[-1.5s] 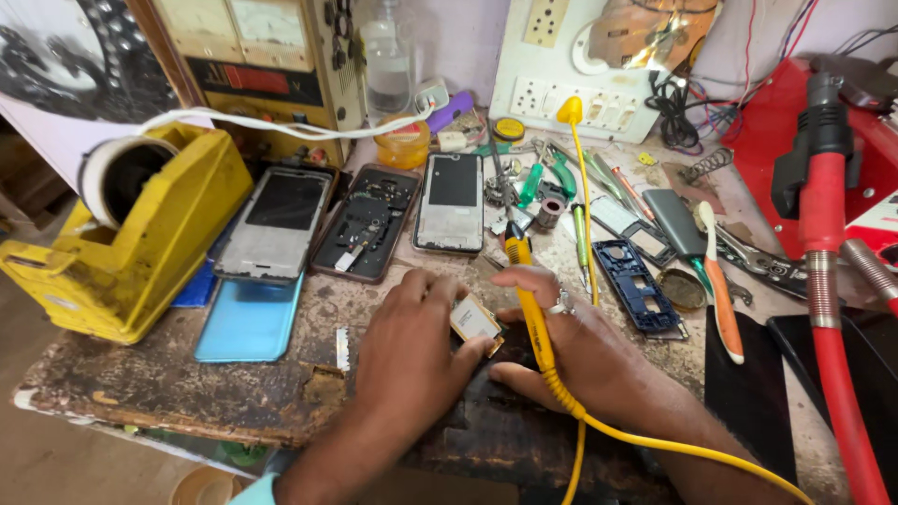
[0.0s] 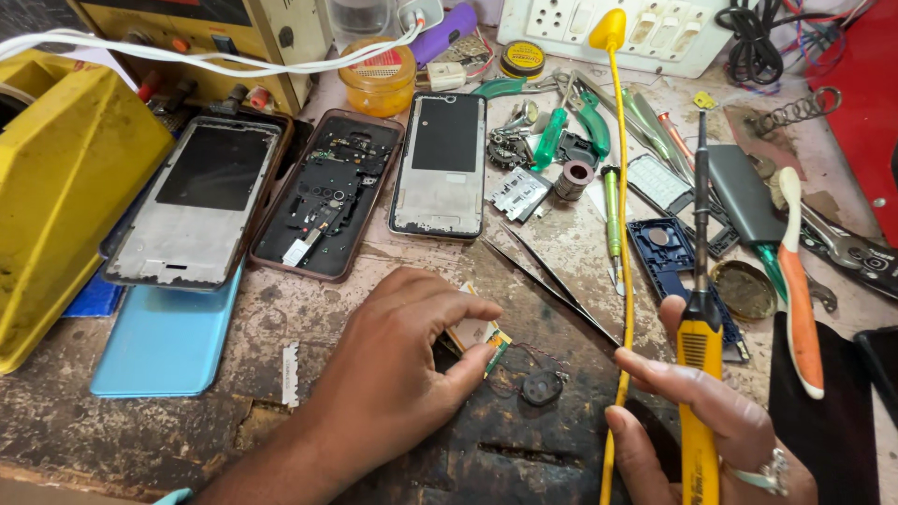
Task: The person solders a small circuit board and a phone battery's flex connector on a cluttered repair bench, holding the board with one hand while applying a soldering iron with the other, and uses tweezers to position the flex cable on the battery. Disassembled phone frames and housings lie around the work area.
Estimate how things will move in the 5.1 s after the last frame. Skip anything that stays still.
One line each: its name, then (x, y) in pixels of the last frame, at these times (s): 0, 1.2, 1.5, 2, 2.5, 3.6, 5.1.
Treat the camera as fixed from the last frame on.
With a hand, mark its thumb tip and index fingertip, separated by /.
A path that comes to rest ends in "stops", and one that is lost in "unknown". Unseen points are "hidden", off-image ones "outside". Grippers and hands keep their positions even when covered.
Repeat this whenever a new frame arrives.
yellow soldering iron: (700, 325) (702, 322) (703, 323) (701, 320) (698, 322) (777, 372) outside
left hand: (486, 355)/(489, 314) (489, 367)/(495, 318) (490, 368)/(496, 319) (488, 368)/(497, 319) (487, 367)/(496, 318) (484, 365)/(495, 318) (472, 369)/(481, 321)
right hand: (621, 402)/(653, 371) (623, 398)/(664, 361) (621, 401)/(667, 361) (625, 402)/(667, 363) (618, 404)/(662, 362) (756, 445)/(787, 372) outside

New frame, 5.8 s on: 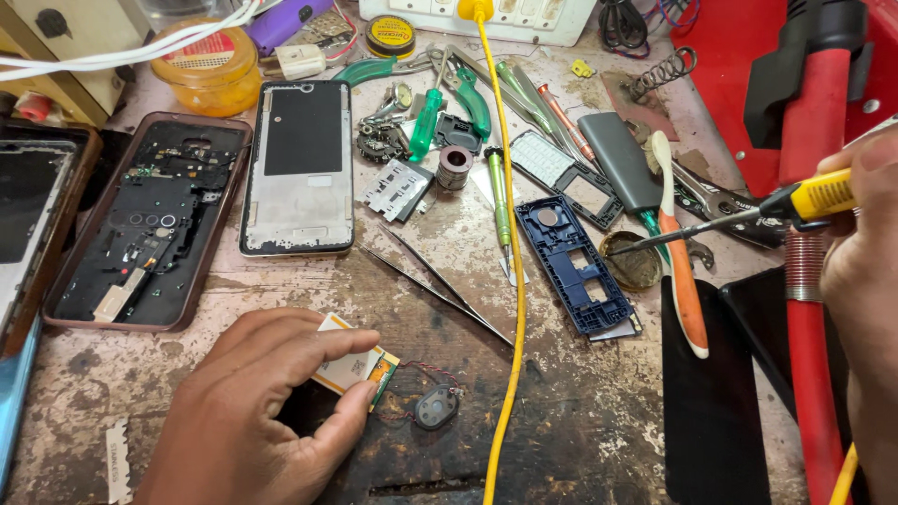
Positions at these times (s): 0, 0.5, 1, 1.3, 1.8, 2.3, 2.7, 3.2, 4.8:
yellow soldering iron: (793, 203) (801, 200) (700, 257) (633, 295) (590, 310) (593, 326) (573, 334) (561, 339) (563, 328)
left hand: (362, 393)/(364, 339) (364, 391)/(366, 336) (378, 382)/(379, 331) stops
right hand: (883, 175)/(846, 196) (867, 152)/(833, 176) unknown

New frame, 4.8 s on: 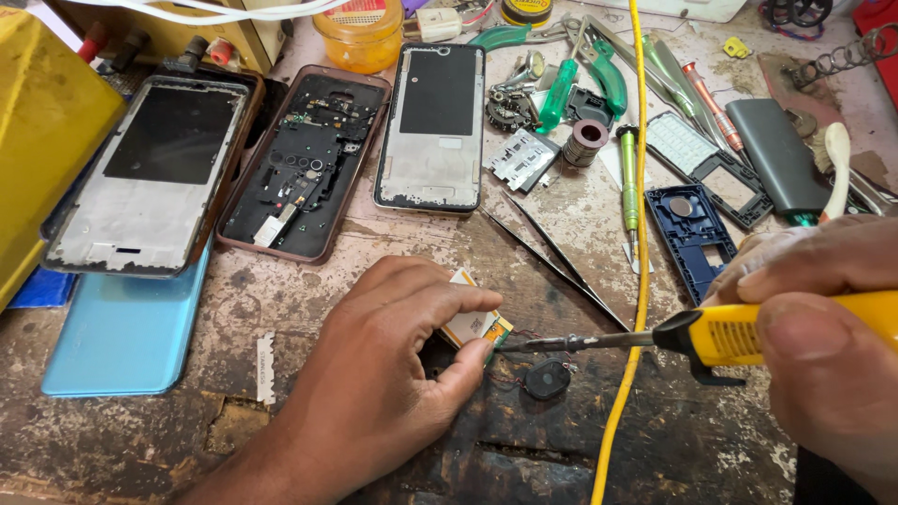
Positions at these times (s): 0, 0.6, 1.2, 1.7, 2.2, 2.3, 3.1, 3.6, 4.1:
yellow soldering iron: (693, 335) (686, 336) (686, 335) (690, 332) (694, 330) (694, 330) (707, 338) (735, 316) (720, 319)
left hand: (481, 354)/(487, 300) (481, 354)/(488, 301) (471, 359)/(488, 298) (472, 359)/(489, 297) (473, 359)/(490, 297) (471, 360)/(490, 297) (473, 359)/(495, 286) (488, 364)/(491, 286) (479, 333)/(489, 273)
right hand: (782, 298)/(778, 287) (767, 295)/(770, 281) (774, 298)/(771, 284) (776, 295)/(768, 273) (787, 284)/(780, 285) (787, 285)/(782, 281) (788, 287)/(785, 286) (816, 272)/(794, 271) (817, 271)/(805, 283)

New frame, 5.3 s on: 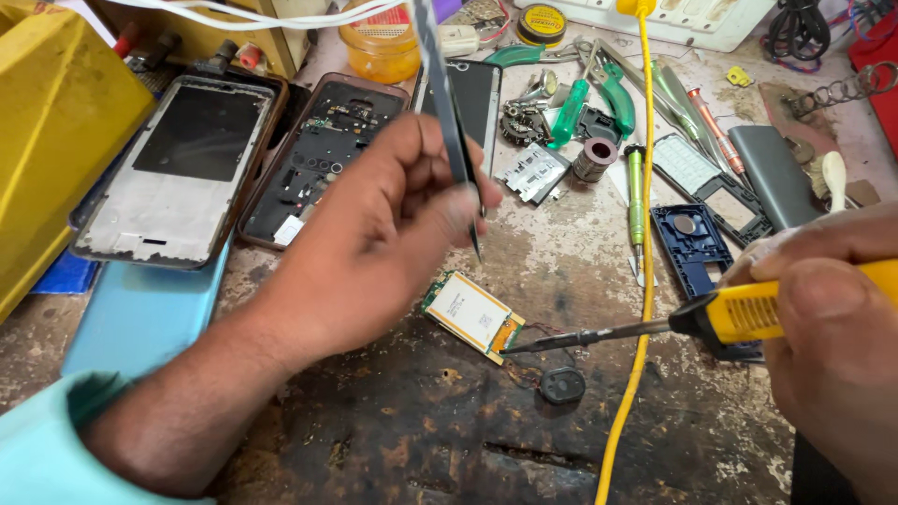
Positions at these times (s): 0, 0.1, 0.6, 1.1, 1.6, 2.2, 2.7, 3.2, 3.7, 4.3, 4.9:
yellow soldering iron: (709, 316) (697, 311) (716, 308) (783, 286) (752, 302) (734, 306) (748, 321) (730, 316) (737, 324) (745, 329) (730, 327)
black metal tweezers: (446, 112) (432, 162) (492, 229) (490, 227) (492, 241) (489, 240) (489, 241) (485, 238) (489, 245) stops
left hand: (468, 207)/(481, 173) (481, 242)/(493, 206) (492, 295)/(505, 273) (502, 298)/(514, 276) (504, 304)/(512, 284) (498, 304)/(513, 284) (498, 304)/(511, 286) (495, 301)/(510, 281) (495, 309)/(512, 288) stops
right hand: (804, 280)/(792, 279) (789, 259)/(783, 273) (810, 249)/(781, 273) (862, 249)/(819, 242) (840, 255)/(817, 271) (833, 260)/(810, 276) (822, 293)/(806, 298) (811, 277)/(801, 279) (826, 295)/(797, 290) (833, 288)/(804, 283) (832, 300)/(794, 278)

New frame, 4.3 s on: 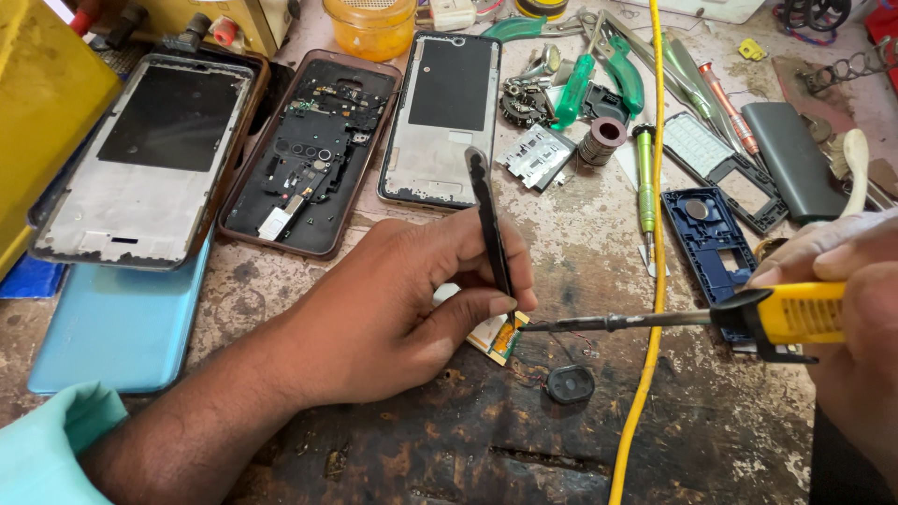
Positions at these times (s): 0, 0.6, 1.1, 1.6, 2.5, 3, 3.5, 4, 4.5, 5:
yellow soldering iron: (755, 316) (742, 315) (742, 311) (749, 309) (737, 312) (735, 308) (738, 313) (752, 310) (736, 313) (743, 313)
right hand: (850, 273)/(818, 268) (853, 287)/(810, 263) (846, 276)/(807, 268) (848, 271)/(808, 255) (848, 286)/(810, 274) (840, 277)/(813, 276) (842, 279)/(804, 258) (818, 257)/(801, 252) (838, 281)/(802, 267) (842, 276)/(801, 271)

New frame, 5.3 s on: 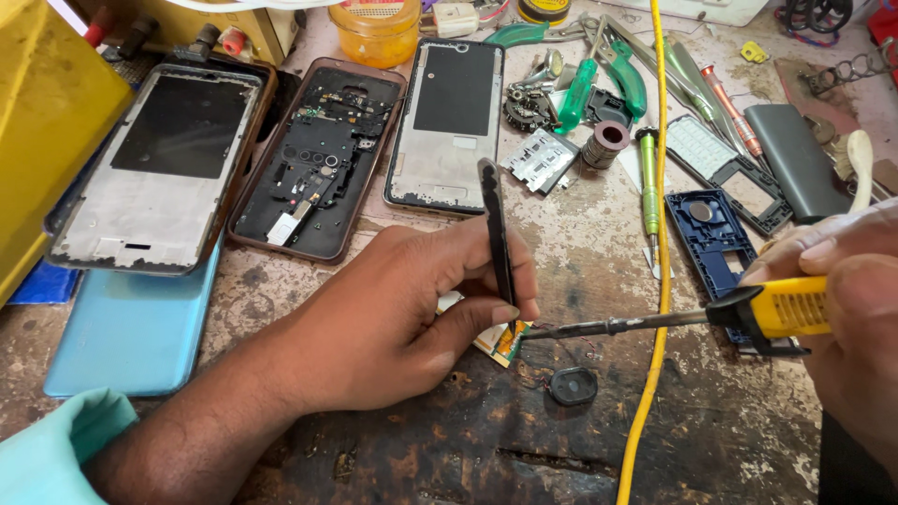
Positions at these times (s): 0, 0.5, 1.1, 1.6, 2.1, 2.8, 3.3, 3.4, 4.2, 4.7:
yellow soldering iron: (749, 311) (750, 313) (741, 311) (739, 308) (739, 308) (736, 314) (736, 295) (734, 288) (745, 291) (743, 300)
right hand: (854, 277)/(811, 266) (841, 275)/(804, 257) (850, 279)/(813, 262) (833, 268)/(811, 264) (844, 271)/(820, 283) (826, 277)/(808, 265) (818, 259)/(808, 268) (813, 261)/(806, 264) (826, 249)/(816, 258) (834, 260)/(812, 266)

